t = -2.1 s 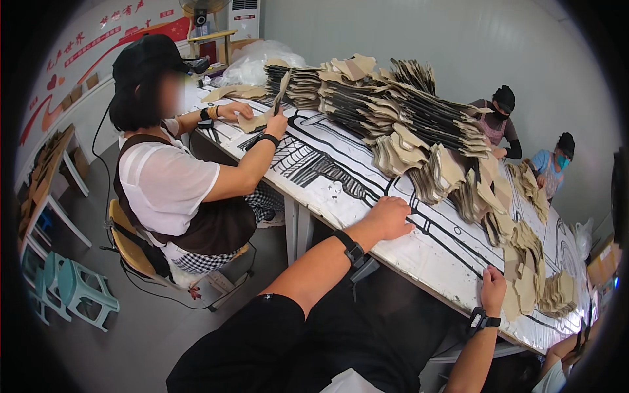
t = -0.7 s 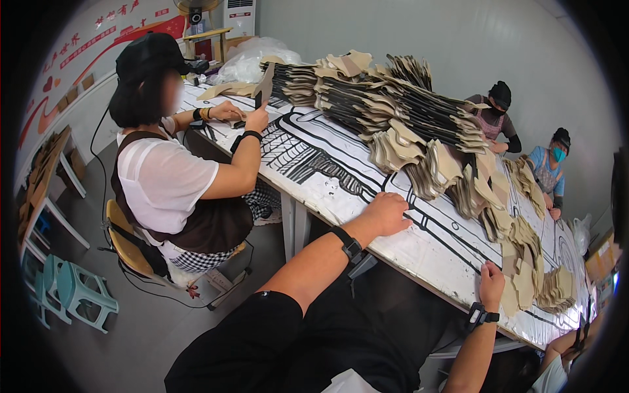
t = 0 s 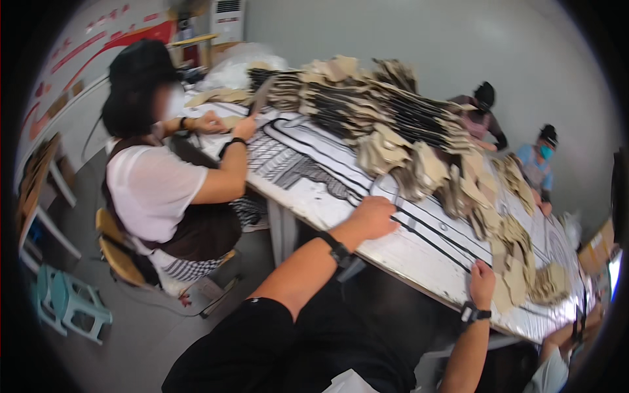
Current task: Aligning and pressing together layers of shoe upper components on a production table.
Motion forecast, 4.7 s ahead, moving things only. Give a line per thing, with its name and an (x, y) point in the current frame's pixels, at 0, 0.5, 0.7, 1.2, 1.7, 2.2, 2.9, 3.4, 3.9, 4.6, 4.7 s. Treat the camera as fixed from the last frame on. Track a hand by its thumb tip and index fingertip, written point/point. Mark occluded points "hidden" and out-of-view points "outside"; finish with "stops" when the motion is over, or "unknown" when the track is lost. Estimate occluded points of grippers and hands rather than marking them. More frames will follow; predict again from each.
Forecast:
left hand: (395, 226)/(390, 215) (382, 223)/(379, 208) (380, 223)/(376, 208) (380, 221)/(376, 208) (393, 225)/(389, 214) stops

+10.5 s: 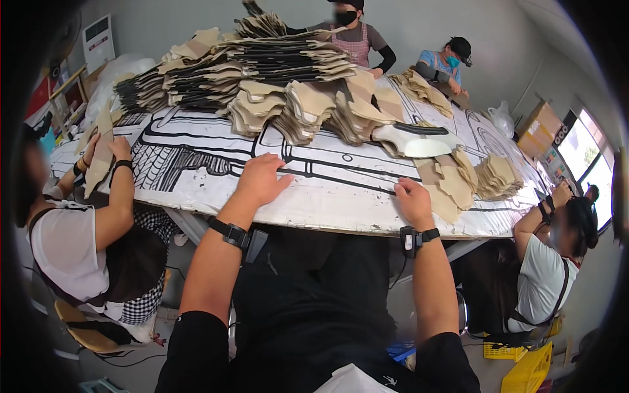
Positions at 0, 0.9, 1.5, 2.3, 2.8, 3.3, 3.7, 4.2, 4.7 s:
white shoe lining with black padded collar: (417, 140) (410, 147) (436, 112) (339, 194) (339, 194) (339, 194) (328, 193) (325, 208) (328, 183)
beige mesh shoe upper with brown panel: hidden hidden hidden hidden (441, 163) (456, 133) (388, 157) (389, 154) (327, 155)
left hand: (290, 179)/(281, 167) (279, 200)/(275, 180) (277, 199)/(273, 176) (255, 203)/(246, 181) (269, 216)/(261, 182) (281, 225)/(281, 199) (317, 226)/(321, 204) (300, 246)/(306, 225) (313, 153)/(316, 147)
right hand: (396, 186)/(399, 182) (412, 134)/(405, 130) (458, 112)/(457, 111) (428, 153)/(424, 155) (455, 152)/(461, 157) (472, 134)/(469, 138) (417, 159)/(410, 149) (418, 157)/(416, 146) (352, 185)/(342, 161)

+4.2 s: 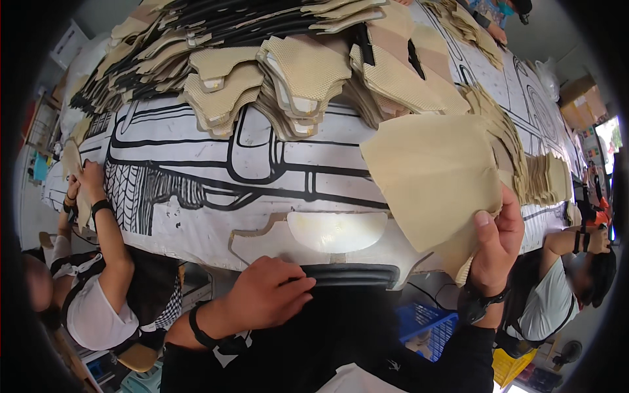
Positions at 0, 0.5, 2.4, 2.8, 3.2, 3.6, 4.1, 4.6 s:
white shoe lining with black padded collar: (336, 251) (335, 262) hidden hidden hidden hidden (272, 224) (271, 227)
beige mesh shoe upper with brown panel: (437, 187) (338, 199) (338, 248) (337, 248) (336, 247) (336, 250) (345, 247) (344, 246)
left hand: (305, 302)/(311, 280) (314, 198)/(321, 173) (304, 256)/(311, 238) (305, 254)/(311, 235) (305, 250)/(309, 234) (304, 249)/(305, 233) (323, 281)/(329, 254) (332, 268)/(340, 250)
right hand: (479, 217)/(480, 180) (372, 254)/(361, 221) (370, 241)/(361, 228) (371, 239)/(355, 228) (369, 239)/(358, 226) (371, 244)/(358, 227) (369, 234)/(358, 210) (365, 231)/(369, 213)

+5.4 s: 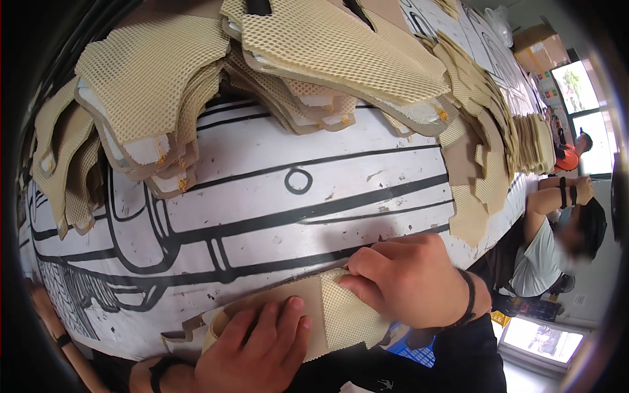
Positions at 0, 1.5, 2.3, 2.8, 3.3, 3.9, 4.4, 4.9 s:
white shoe lining with black padded collar: (195, 332) (199, 314) (298, 287) (287, 251) (284, 252) (288, 244) (281, 238) (280, 237)
beige mesh shoe upper with brown panel: (300, 314) (272, 292) (304, 339) (275, 293) (273, 291) (274, 285) (267, 284) (263, 283)
left hand: (293, 363)/(297, 321) (294, 372)/(336, 333) (268, 331)/(291, 304) (300, 339)/(287, 273) (300, 341)/(291, 277) (299, 349)/(308, 291) (295, 356)/(322, 313) (312, 349)/(329, 304)
right hand: (350, 284)/(365, 272) (364, 350)/(334, 310) (380, 297)/(388, 264) (369, 313)/(341, 311) (343, 326)/(319, 327) (356, 332)/(328, 321) (372, 322)/(347, 311) (369, 354)/(341, 320)

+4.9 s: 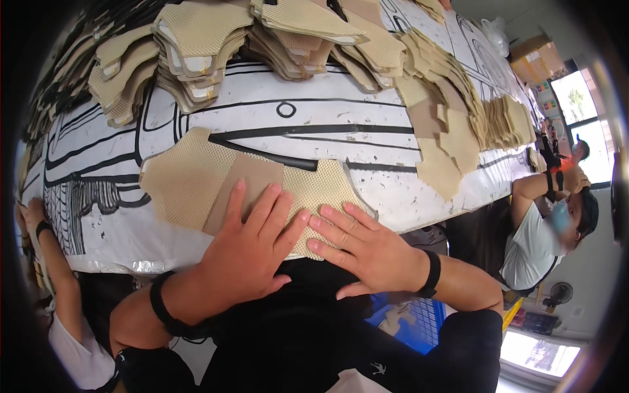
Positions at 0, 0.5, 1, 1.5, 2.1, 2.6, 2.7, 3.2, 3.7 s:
white shoe lining with black padded collar: (267, 156) (273, 150) hidden hidden hidden (275, 151) (297, 149) (311, 200) (310, 206)
beige mesh shoe upper with brown panel: (248, 196) (265, 191) (254, 177) (257, 167) (254, 167) (268, 201) (284, 205) (275, 173) (275, 182)
left hand: (284, 281)/(301, 218) (262, 226)/(243, 154) (237, 178)/(209, 133) (237, 173)/(206, 123) (240, 187)/(209, 127) (231, 186)/(190, 131) (224, 176)/(181, 127) (199, 164)/(194, 139) (222, 207)/(209, 168)
right hand: (342, 297)/(312, 239) (287, 273)/(294, 187) (294, 258)/(308, 177) (288, 230)/(314, 150) (274, 203)/(281, 137) (280, 189)/(282, 146) (305, 192)/(312, 163) (357, 159)/(373, 142) (342, 151)/(337, 153)

